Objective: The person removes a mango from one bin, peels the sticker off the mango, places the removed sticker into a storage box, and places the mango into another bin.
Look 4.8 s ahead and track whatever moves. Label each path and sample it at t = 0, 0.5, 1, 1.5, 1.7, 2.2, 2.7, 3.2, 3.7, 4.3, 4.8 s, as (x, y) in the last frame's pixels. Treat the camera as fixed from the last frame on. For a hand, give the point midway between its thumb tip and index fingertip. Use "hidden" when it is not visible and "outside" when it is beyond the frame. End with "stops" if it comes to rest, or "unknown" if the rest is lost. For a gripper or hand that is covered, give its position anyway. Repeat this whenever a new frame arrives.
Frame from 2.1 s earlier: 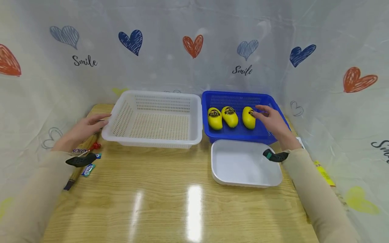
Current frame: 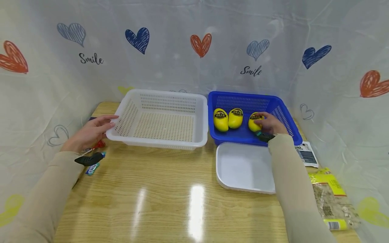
yellow mango: (256, 123) (258, 121) (223, 168) (188, 187) (183, 181) (179, 176) stops
round black and gold sticker: (256, 117) (259, 115) (224, 162) (187, 181) (182, 176) (179, 171) (181, 171) stops
left hand: (113, 120) (114, 120) (114, 120) (114, 120) (114, 120) (114, 120) (113, 119) (141, 139) (178, 171) stops
right hand: (253, 118) (256, 118) (223, 166) (184, 184) (180, 179) (176, 174) (179, 172) (189, 167) (187, 165) (184, 167) (183, 171)

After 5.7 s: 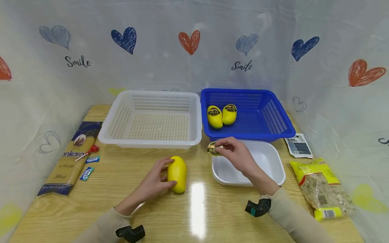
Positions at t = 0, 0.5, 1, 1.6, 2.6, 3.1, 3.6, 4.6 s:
yellow mango: (177, 174) (177, 175) (177, 175) (177, 175) (176, 175) (175, 174) (174, 178) (174, 125)
round black and gold sticker: (214, 148) (227, 158) (223, 161) stops
left hand: (174, 172) (175, 172) (175, 172) (175, 172) (162, 167) (107, 126) stops
right hand: (214, 148) (226, 156) (222, 161) (224, 163) (199, 166) (173, 173) (168, 179) (170, 119)

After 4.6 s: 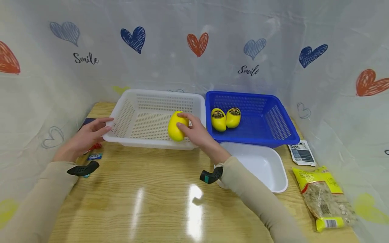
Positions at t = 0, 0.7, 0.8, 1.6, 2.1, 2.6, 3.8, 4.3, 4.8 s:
yellow mango: (178, 126) (173, 133) stops
yellow mango: (233, 118) (233, 118) (233, 118) (233, 118) (233, 118) (233, 118) (239, 119) (235, 118) (215, 151)
round black and gold sticker: (235, 111) (235, 111) (235, 111) (235, 111) (235, 111) (234, 112) (239, 112) (235, 110) (214, 143)
right hand: (175, 120) (168, 130) (168, 131) (200, 128) (245, 108) (234, 113) (237, 116) (235, 118) (215, 155)

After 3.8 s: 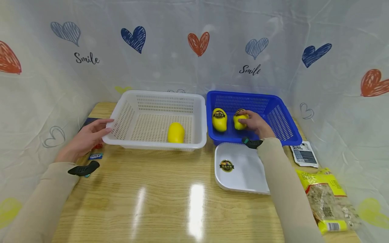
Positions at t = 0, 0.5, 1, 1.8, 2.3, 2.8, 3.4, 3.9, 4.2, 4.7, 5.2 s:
yellow mango: (241, 119) (237, 119) (215, 152) (184, 180) stops
round black and gold sticker: (241, 113) (236, 111) (214, 144) (181, 173) (184, 170) (184, 170) (185, 170) (186, 171) (183, 172) (230, 158) (245, 165)
left hand: (109, 124) (110, 124) (110, 124) (110, 124) (105, 119) (172, 167) (183, 173) stops
right hand: (238, 117) (236, 119) (216, 156) (181, 184) (184, 182) (186, 168) (187, 168) (187, 168) (186, 169) (228, 158) (243, 165)

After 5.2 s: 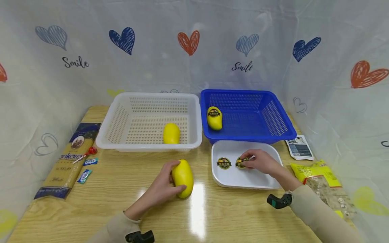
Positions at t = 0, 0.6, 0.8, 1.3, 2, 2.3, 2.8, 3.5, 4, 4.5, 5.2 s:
yellow mango: (182, 179) (182, 179) (183, 179) (182, 179) (180, 179) (183, 178) (183, 183) (182, 129) (180, 127) (171, 133) (171, 133)
left hand: (181, 174) (181, 174) (181, 174) (181, 174) (161, 165) (126, 137) (100, 125) (102, 129) stops
right hand: (240, 162) (238, 164) (239, 165) (228, 161) (185, 179) (180, 178) (179, 186) (177, 124) (171, 126) (166, 127) (169, 124)

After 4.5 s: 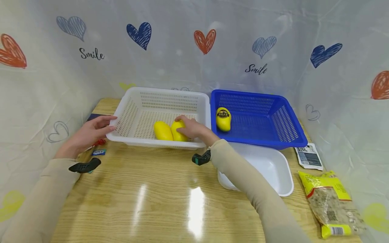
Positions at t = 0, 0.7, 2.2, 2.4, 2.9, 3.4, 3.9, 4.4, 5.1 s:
yellow mango: (224, 119) (224, 119) (224, 119) (226, 121) (228, 121) (206, 178) (190, 183) (188, 177) (188, 178)
round black and gold sticker: (223, 114) (223, 114) (223, 113) (225, 114) (226, 114) (204, 173) (187, 178) (187, 173) (187, 171)
left hand: (113, 122) (113, 122) (114, 122) (114, 122) (115, 122) (114, 122) (115, 122) (120, 124) (183, 174)
right hand: (174, 125) (178, 122) (220, 117) (222, 116) (224, 118) (204, 177) (186, 183) (187, 176) (187, 170)

